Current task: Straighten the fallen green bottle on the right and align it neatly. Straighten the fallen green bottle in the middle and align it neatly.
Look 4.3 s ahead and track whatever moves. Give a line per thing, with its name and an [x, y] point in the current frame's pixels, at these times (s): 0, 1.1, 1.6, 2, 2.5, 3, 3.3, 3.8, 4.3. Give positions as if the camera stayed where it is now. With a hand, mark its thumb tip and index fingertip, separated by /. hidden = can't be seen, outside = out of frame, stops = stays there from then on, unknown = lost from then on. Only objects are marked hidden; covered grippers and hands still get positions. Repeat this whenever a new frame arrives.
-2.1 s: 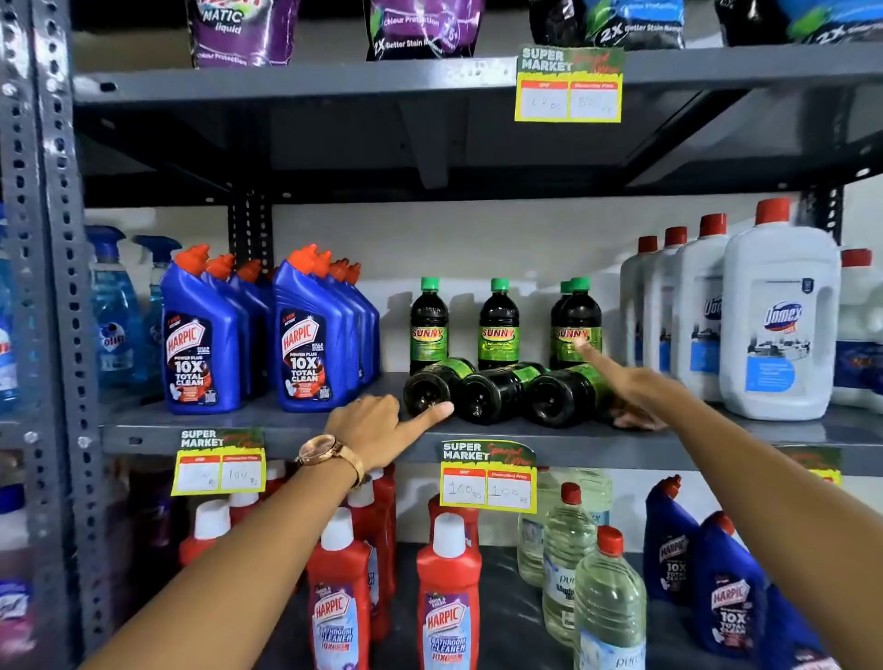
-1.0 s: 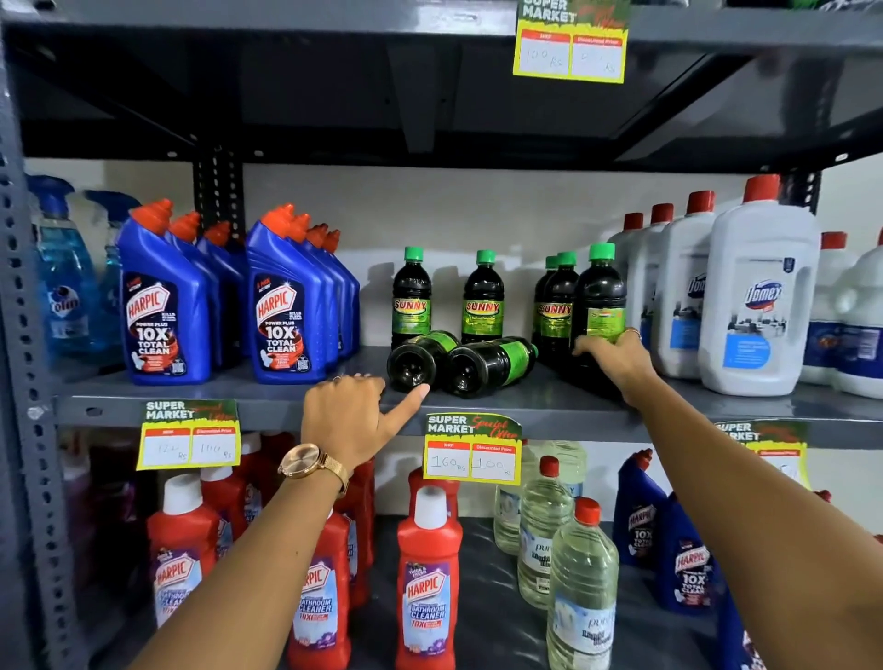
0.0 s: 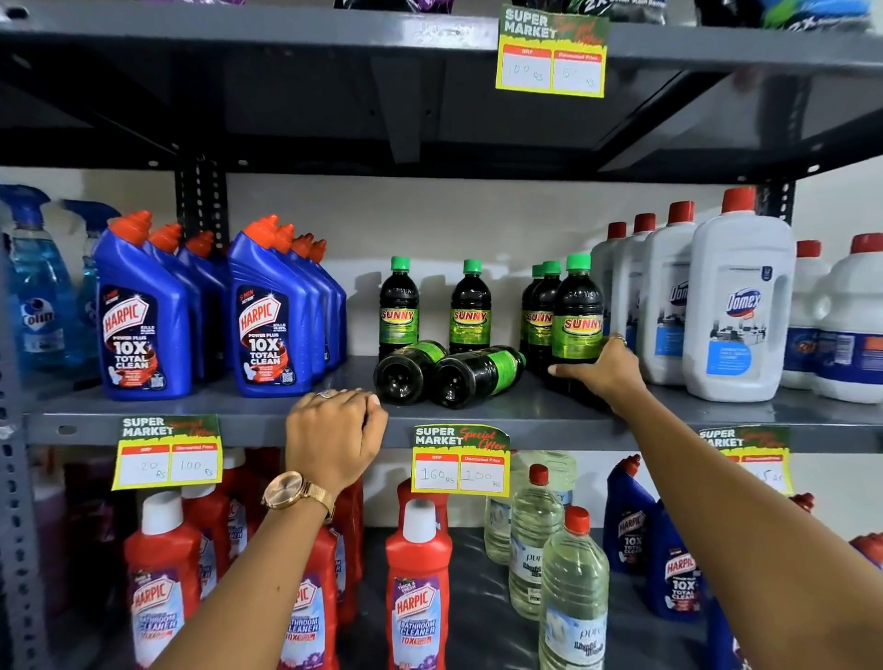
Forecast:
dark Sunny bottle with green cap: [476, 376] [476, 376] [501, 338] [492, 324] stops
left hand: [367, 395]/[361, 424] [351, 398]/[334, 428] [346, 396]/[340, 418] [344, 396]/[340, 416] [343, 397]/[344, 413] [344, 400]/[346, 416] [345, 400]/[345, 417] stops
right hand: [550, 370]/[594, 352] [484, 321]/[519, 360] [479, 326]/[504, 358] [465, 345]/[515, 333] [466, 379]/[503, 360] [466, 382]/[505, 366] [463, 383]/[505, 367] [445, 375]/[531, 353] [458, 378]/[511, 369]

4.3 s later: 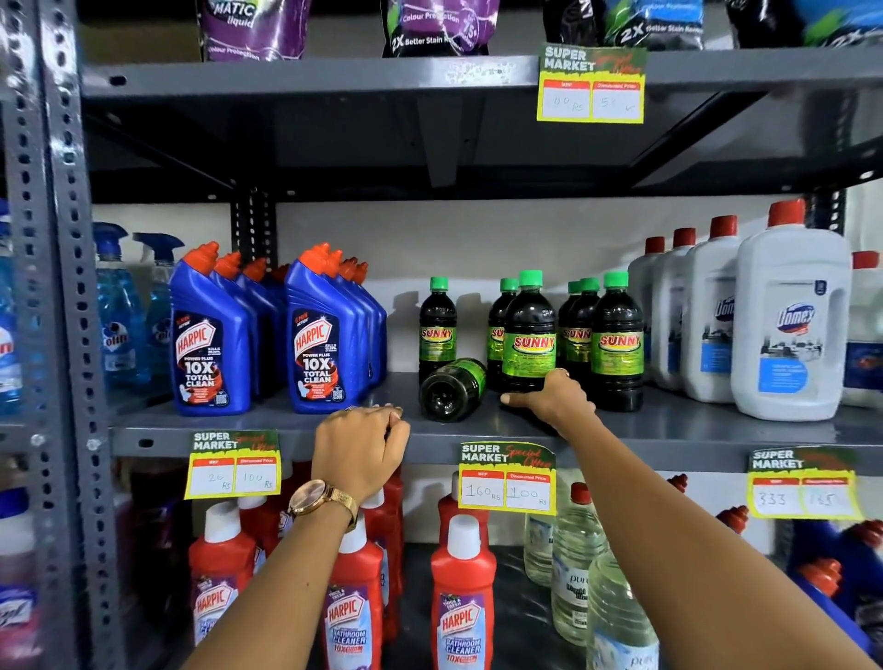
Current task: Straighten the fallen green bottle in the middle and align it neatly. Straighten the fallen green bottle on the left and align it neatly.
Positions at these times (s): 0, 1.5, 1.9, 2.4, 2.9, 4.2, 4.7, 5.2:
dark Sunny bottle with green cap: [454, 390] [439, 344] stops
left hand: [394, 416]/[390, 438] [392, 417]/[383, 443] [391, 417]/[383, 443] [392, 416]/[386, 440] [393, 415]/[389, 436] [443, 409]/[388, 345] [449, 405]/[404, 364] [455, 400]/[414, 374]
right hand: [499, 395]/[551, 386] [412, 372]/[461, 376] [411, 377]/[449, 369] [418, 387]/[451, 369] [407, 390]/[462, 364] [515, 407]/[548, 396] [501, 402]/[521, 384] [498, 403]/[520, 383]

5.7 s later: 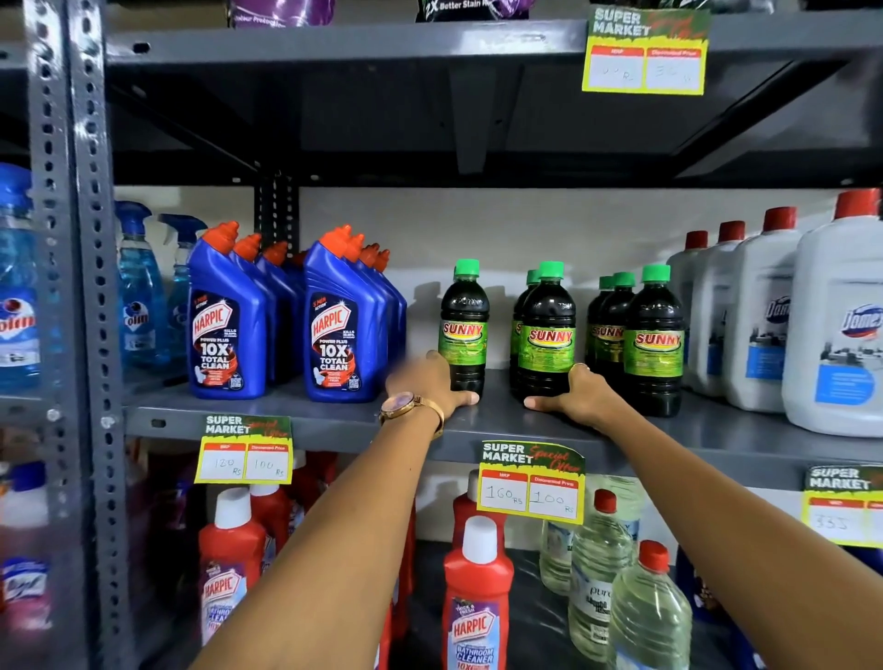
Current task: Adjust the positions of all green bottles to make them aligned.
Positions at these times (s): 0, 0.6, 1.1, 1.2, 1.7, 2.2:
dark Sunny bottle with green cap: [653, 345] [653, 345] [655, 345] [652, 346] [635, 342] [636, 343]
left hand: [478, 395]/[431, 366] [479, 396]/[432, 386] stops
right hand: [523, 400]/[548, 381] [521, 402]/[547, 383] [645, 374]/[682, 372] [628, 382]/[708, 373] [610, 399]/[658, 370] [615, 400]/[655, 376]

